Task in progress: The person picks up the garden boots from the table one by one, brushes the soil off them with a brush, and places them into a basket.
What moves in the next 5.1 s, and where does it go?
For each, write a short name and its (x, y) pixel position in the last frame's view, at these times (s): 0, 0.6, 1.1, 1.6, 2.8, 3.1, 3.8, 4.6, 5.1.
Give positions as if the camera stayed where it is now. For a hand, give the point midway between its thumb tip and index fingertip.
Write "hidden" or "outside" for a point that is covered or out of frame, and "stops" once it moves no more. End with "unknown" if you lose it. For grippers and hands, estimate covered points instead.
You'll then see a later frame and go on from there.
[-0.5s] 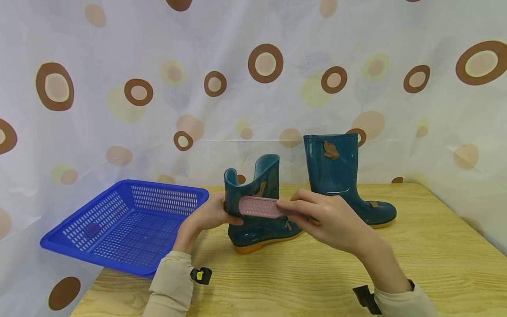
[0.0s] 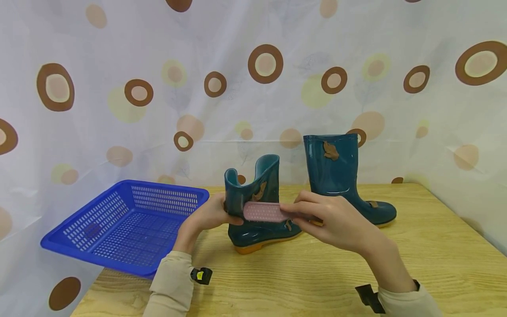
pink scrub brush: (277, 212) (283, 215) (280, 202) (279, 202) (290, 209) (293, 199) (290, 199) (299, 196) (292, 191)
right hand: (293, 214) (298, 216) (296, 205) (295, 204) (305, 211) (308, 202) (304, 203) (314, 201) (304, 196)

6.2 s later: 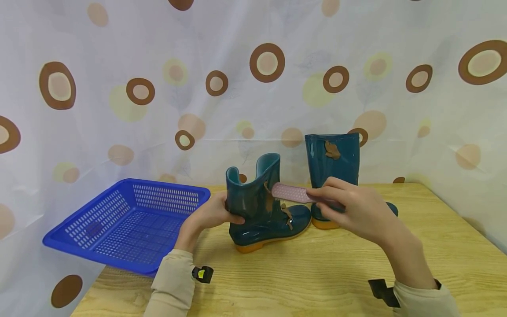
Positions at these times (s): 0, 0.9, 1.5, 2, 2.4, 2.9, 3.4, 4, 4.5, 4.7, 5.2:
pink scrub brush: (304, 195) (310, 185) (293, 192) (306, 189) (311, 186) (312, 185) (309, 188) (305, 195) (302, 201) (300, 204) (302, 207)
right hand: (316, 200) (323, 191) (306, 198) (318, 193) (322, 192) (323, 192) (320, 195) (315, 199) (311, 205) (309, 207) (311, 210)

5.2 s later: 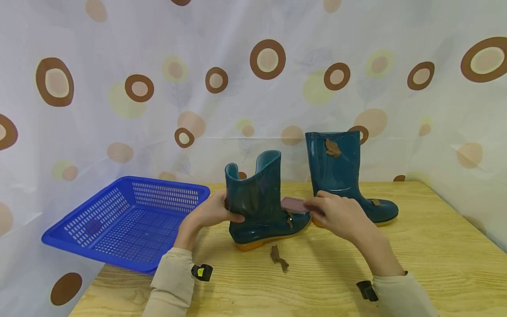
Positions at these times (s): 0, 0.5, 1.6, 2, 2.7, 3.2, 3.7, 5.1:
left hand: (252, 208) (252, 207) (236, 178) (237, 180) (231, 172) stops

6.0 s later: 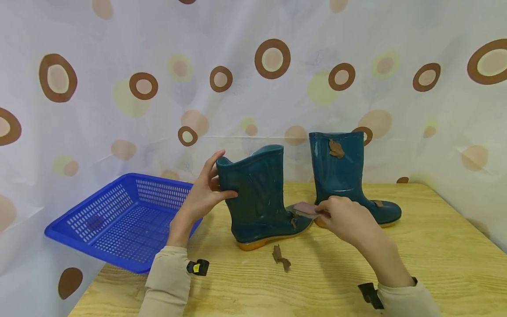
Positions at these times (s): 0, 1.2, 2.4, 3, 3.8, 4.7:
teal rubber boot: (260, 201) (260, 201) (261, 209) (271, 221) stops
pink scrub brush: (313, 210) (318, 225) (308, 201) (306, 203) (309, 206) (310, 209)
left hand: (237, 172) (237, 172) (247, 185) (267, 189) (269, 179) (273, 183)
right hand: (318, 213) (323, 225) (318, 205) (318, 207) stops

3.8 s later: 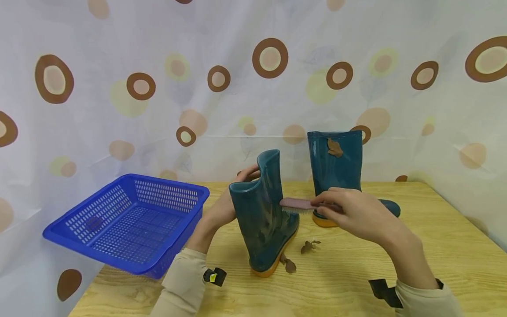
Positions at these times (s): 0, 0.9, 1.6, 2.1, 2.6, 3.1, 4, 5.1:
teal rubber boot: (265, 217) (267, 220) (273, 219) (284, 225) (282, 227) (280, 228) (278, 225) (278, 224)
pink scrub brush: (307, 205) (308, 208) (320, 197) (331, 179) (343, 160) (322, 169) (304, 179) (304, 197)
left hand: (267, 179) (272, 183) (273, 184) (275, 185) (273, 188) (275, 186) stops
right hand: (318, 207) (318, 209) (327, 201) (346, 189) (352, 170) (333, 178) (315, 188) (316, 205)

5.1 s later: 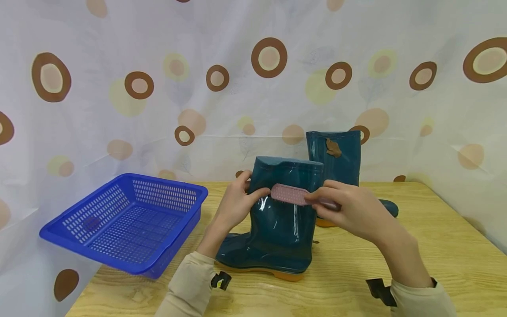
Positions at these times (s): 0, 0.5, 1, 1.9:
teal rubber boot: (276, 224) (281, 221) (289, 180) (207, 142)
pink scrub brush: (303, 197) (305, 216) (324, 207) (327, 202)
left hand: (272, 183) (277, 181) (278, 147) (202, 95)
right hand: (315, 204) (317, 217) (334, 211) (338, 206)

